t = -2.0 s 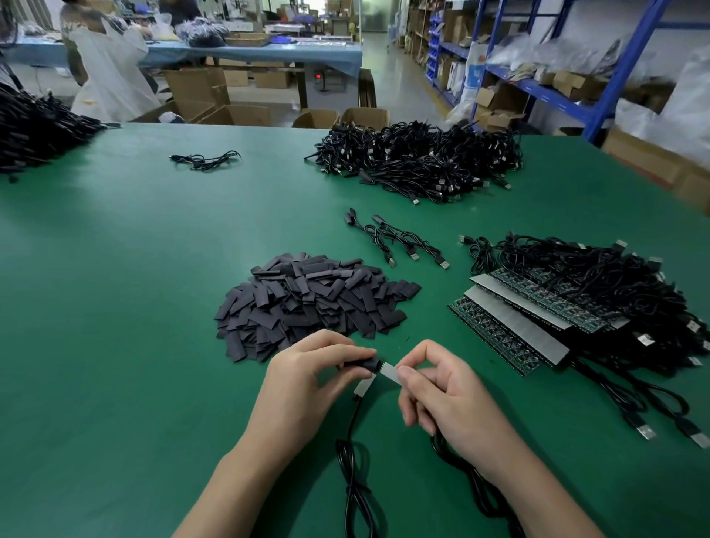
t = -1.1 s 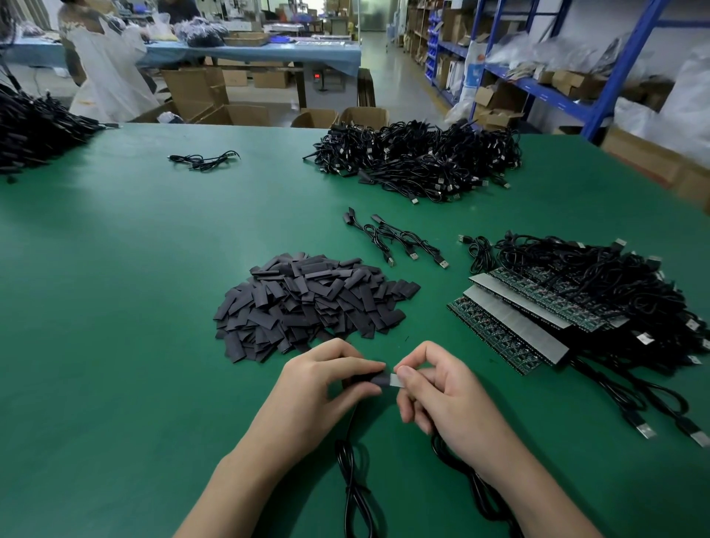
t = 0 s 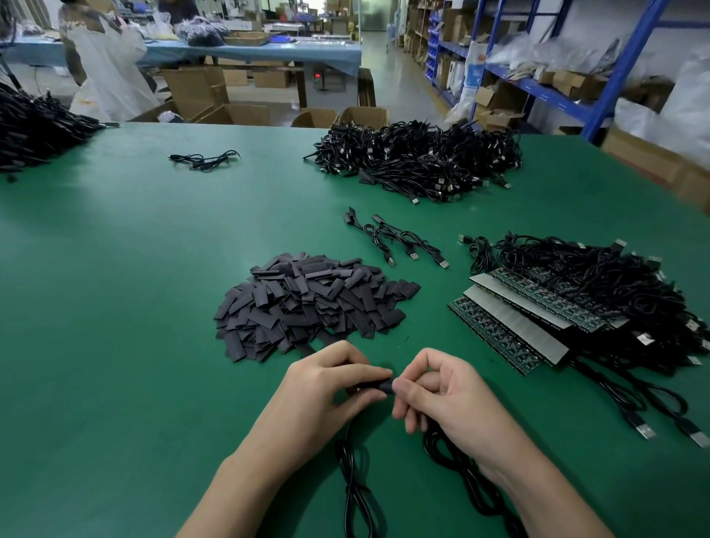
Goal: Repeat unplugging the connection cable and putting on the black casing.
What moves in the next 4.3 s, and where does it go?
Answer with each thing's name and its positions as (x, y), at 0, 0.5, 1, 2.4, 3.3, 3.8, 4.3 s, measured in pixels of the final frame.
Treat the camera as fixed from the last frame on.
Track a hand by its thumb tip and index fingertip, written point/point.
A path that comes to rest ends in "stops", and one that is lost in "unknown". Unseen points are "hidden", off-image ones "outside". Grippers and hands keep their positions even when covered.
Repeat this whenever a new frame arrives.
black USB cable: (457, 460) (446, 453) (445, 453) (417, 263) (406, 259) stops
black sleeve casing: (379, 385) (380, 363) (383, 361) (367, 251) hidden hidden hidden
black USB cable: (353, 479) (353, 479) (353, 479) (350, 483) (355, 460) (419, 433) (420, 431)
left hand: (386, 392)/(392, 370) (377, 374)/(371, 337) (378, 365)/(372, 343) (387, 392)/(379, 371) (381, 356)/(390, 344) (405, 317)/(388, 297) (399, 328)/(398, 311)
right hand: (393, 383)/(403, 389) (396, 377)/(399, 385) (397, 375)/(400, 366) (416, 272)/(421, 278) (381, 364)/(366, 351) (424, 343)/(427, 342) (434, 337)/(435, 337)

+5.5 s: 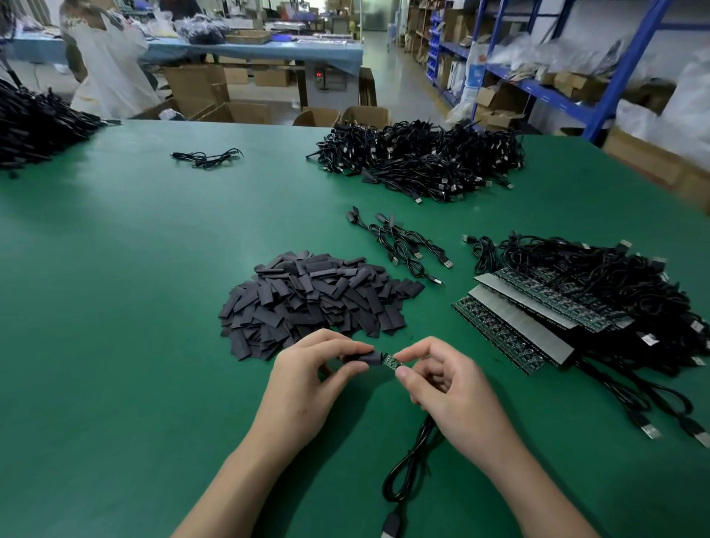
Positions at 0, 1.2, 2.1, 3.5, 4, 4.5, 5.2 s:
black USB cable: (413, 457) (408, 458) (410, 461) (399, 460) (397, 454) (408, 399) (401, 248)
black sleeve casing: (366, 358) (365, 363) (375, 374) (380, 353) (371, 354) (391, 321) hidden
left hand: (364, 362)/(371, 350) (362, 368)/(371, 354) (380, 378)/(383, 362) (377, 363)/(377, 325) (356, 342)/(362, 329) (315, 317)/(320, 305) (365, 359)/(362, 314)
right hand: (396, 367)/(398, 364) (399, 374)/(401, 362) (399, 378)/(394, 376) (388, 375)/(389, 384) (379, 382)/(380, 379) (390, 366)/(395, 367) (404, 285)/(410, 273)

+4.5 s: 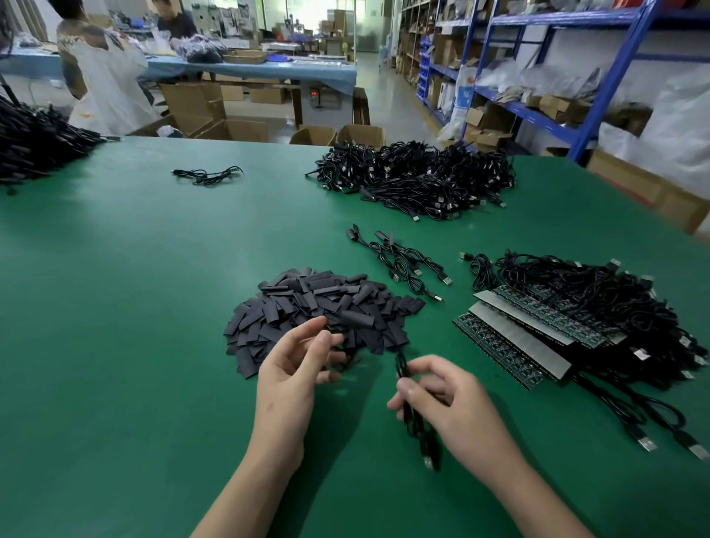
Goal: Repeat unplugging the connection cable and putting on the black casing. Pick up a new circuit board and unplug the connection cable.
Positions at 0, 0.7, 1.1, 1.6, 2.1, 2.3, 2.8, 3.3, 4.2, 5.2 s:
black USB cable: (415, 416) (404, 267) hidden hidden hidden hidden hidden hidden hidden hidden
circuit board strip with cables: (562, 311) (562, 311) (560, 308) (568, 296) (634, 182) (653, 142) (591, 271) (477, 412) (405, 392) (425, 392)
left hand: (324, 336)/(327, 323) (372, 376)/(370, 332) (389, 401)/(401, 356) (492, 399)/(501, 377) (590, 384)/(584, 327) (591, 329)/(576, 270) (478, 236)/(458, 199) (404, 398)/(394, 442) (376, 353)/(381, 392) (363, 341)/(376, 373)
right hand: (397, 383)/(401, 384) (408, 303)/(413, 291) (544, 316)/(564, 313) (574, 294)/(602, 318) (673, 166)/(680, 197) (701, 116)/(688, 159) (593, 240)/(586, 284) (478, 383)/(495, 414) (382, 369)/(389, 385) (393, 374)/(388, 365)

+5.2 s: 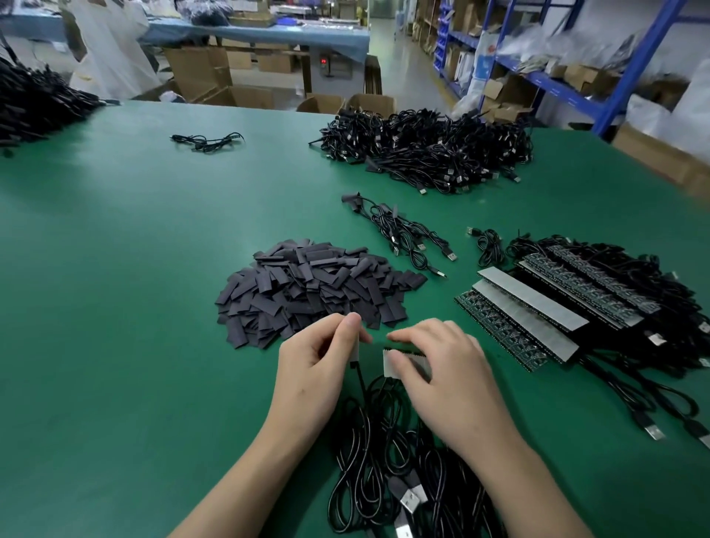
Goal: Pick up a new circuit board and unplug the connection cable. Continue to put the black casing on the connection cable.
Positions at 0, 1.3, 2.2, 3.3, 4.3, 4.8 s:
black USB cable: (357, 433) (463, 397) (453, 400) stops
black sleeve casing: hidden (299, 313) (369, 332) (378, 359) (366, 354) (373, 361)
left hand: (355, 313)/(368, 346) (300, 320)/(292, 302) (363, 341)/(372, 322) (372, 360)/(385, 347) (376, 365)/(376, 345) (380, 369)/(380, 351)
right hand: (387, 349)/(383, 340) (428, 334)/(416, 359) (410, 343)/(415, 372) (389, 362)/(399, 389) (393, 361)/(393, 374) (391, 366)/(390, 376)

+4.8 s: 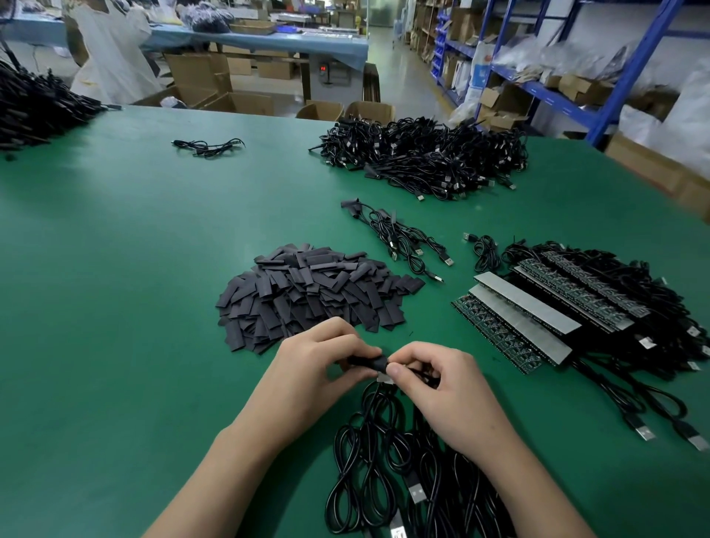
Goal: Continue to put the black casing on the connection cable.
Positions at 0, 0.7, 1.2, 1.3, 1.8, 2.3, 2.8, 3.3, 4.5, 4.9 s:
black USB cable: (446, 405) (448, 391) (435, 376) (435, 376) (430, 260) (409, 243) (409, 243) (409, 243) hidden hidden
black sleeve casing: (372, 363) (383, 338) (365, 325) (361, 322) (370, 209) hidden hidden hidden hidden hidden
black USB cable: hidden hidden hidden hidden hidden hidden hidden hidden (336, 452) (376, 431)
left hand: (378, 371)/(379, 353) (367, 342)/(368, 318) (348, 321)/(354, 313) (342, 317)/(347, 310) (390, 357)/(376, 357) (381, 356)/(378, 354) (380, 343)/(369, 378) (379, 344)/(365, 377) (359, 323)/(350, 367) (343, 311)/(355, 336)
right hand: (389, 368)/(388, 377) (398, 351)/(400, 370) (391, 358)/(388, 355) (393, 360)/(392, 366) (394, 239)/(404, 244) (383, 347)/(379, 355) (384, 361)/(379, 364) (384, 363)/(379, 363) (384, 360)/(378, 347) (380, 354)/(373, 381)

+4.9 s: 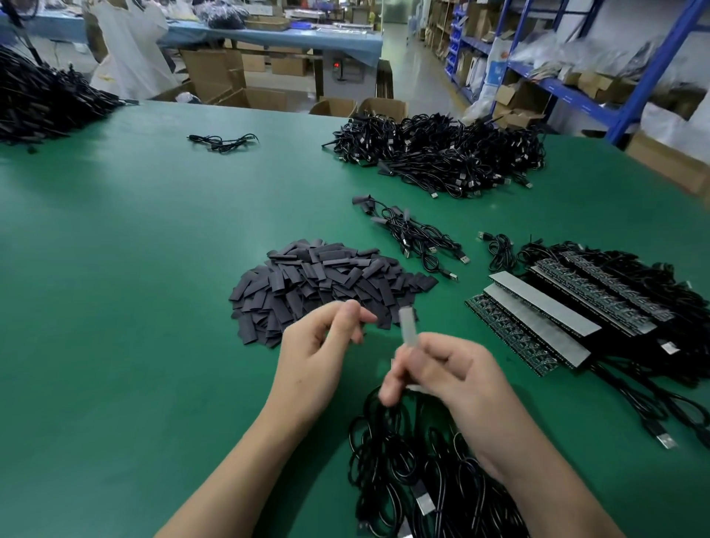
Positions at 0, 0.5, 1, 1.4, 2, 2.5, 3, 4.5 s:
black USB cable: (390, 427) (482, 385) (454, 391) (465, 379) (473, 378) (478, 376) (478, 378) (472, 387)
black sleeve casing: hidden hidden (313, 312) (375, 328) (402, 366) (400, 359) (397, 354) (380, 350)
left hand: (357, 306)/(368, 332) (324, 328)/(321, 300) (327, 320)/(317, 295) (376, 325)/(387, 331) (403, 355)/(412, 370) (402, 367)/(410, 359) (399, 360)/(405, 354) (394, 354)/(381, 342)
right hand: (396, 350)/(387, 377) (434, 341)/(430, 358) (410, 357)/(419, 376) (408, 367)/(411, 348) (413, 368)/(420, 363) (412, 363)/(421, 347) (422, 358)/(423, 355) (426, 355)/(447, 396)

